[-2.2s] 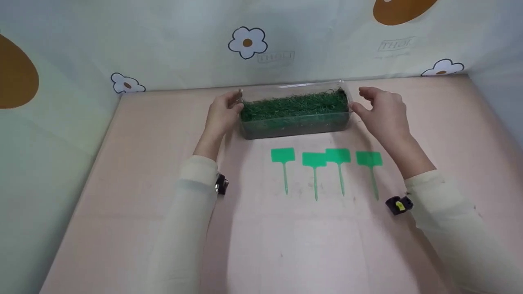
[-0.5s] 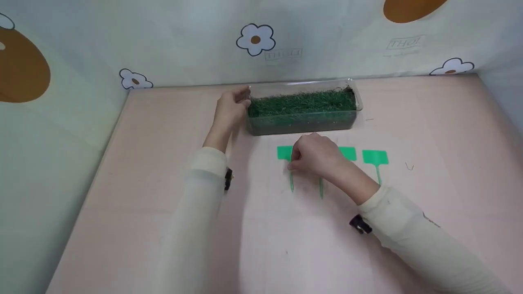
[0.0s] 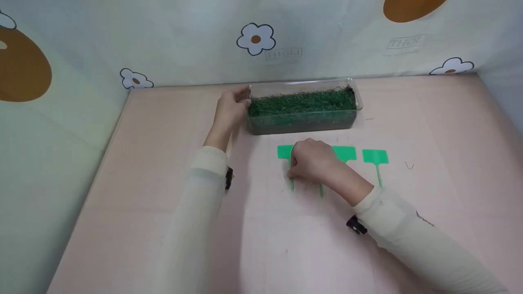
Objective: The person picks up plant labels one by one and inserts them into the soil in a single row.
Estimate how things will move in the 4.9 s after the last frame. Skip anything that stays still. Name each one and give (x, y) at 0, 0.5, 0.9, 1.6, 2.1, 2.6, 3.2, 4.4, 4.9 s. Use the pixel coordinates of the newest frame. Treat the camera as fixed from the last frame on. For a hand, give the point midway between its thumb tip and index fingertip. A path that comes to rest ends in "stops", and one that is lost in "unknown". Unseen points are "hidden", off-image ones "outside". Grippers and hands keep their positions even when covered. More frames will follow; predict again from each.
green T-shaped plant label: (289, 154) (288, 153) (278, 155) (271, 163) (275, 160) (272, 153) (274, 144) (274, 124) (272, 116)
right hand: (288, 179) (287, 175) (289, 170) (292, 175) (292, 173) (284, 167) (285, 162) (282, 143) (280, 136)

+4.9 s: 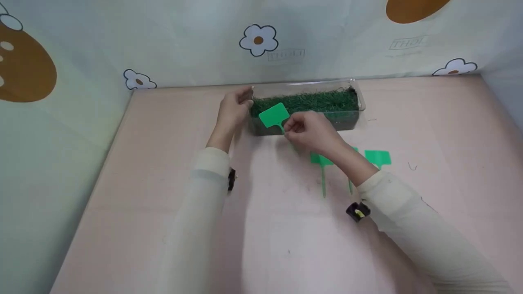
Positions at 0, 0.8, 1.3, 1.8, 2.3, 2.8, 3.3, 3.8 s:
green T-shaped plant label: (275, 117) (270, 95) (266, 79) (266, 75) (263, 78) (262, 83) (262, 85) (261, 88)
right hand: (282, 136) (274, 115) (268, 99) (266, 93) (261, 94) (260, 97) (261, 100) (261, 103)

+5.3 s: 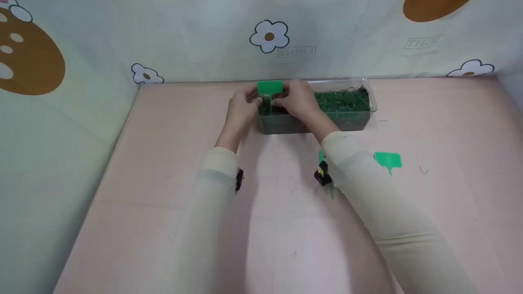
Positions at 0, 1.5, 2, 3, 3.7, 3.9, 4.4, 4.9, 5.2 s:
right hand: (269, 101) (294, 98) (298, 100) (308, 117) (319, 134) (320, 139) (325, 148) (328, 161) (330, 172)

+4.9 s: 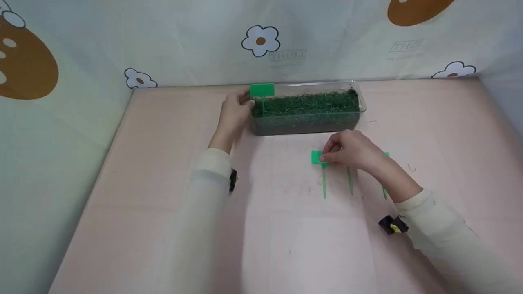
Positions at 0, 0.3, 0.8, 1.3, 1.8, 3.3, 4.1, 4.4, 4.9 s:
green T-shaped plant label: (323, 159) (323, 159) (323, 160) (316, 160) (314, 161) (306, 167) (310, 164) (309, 160) (306, 156)
right hand: (320, 161) (322, 172) (323, 182) (322, 185) (324, 184) (330, 181) (327, 180) (324, 175) (321, 174)

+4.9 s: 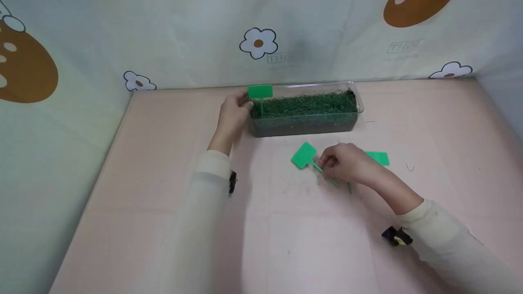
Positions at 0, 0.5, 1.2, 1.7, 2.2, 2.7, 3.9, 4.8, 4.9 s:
green T-shaped plant label: (305, 157) (303, 152) (301, 148) (299, 144) (300, 133) (301, 124) (299, 103) (294, 84) (293, 81)
right hand: (319, 174) (317, 172) (316, 169) (314, 166) (312, 157) (311, 149) (304, 129) (295, 111) (295, 109)

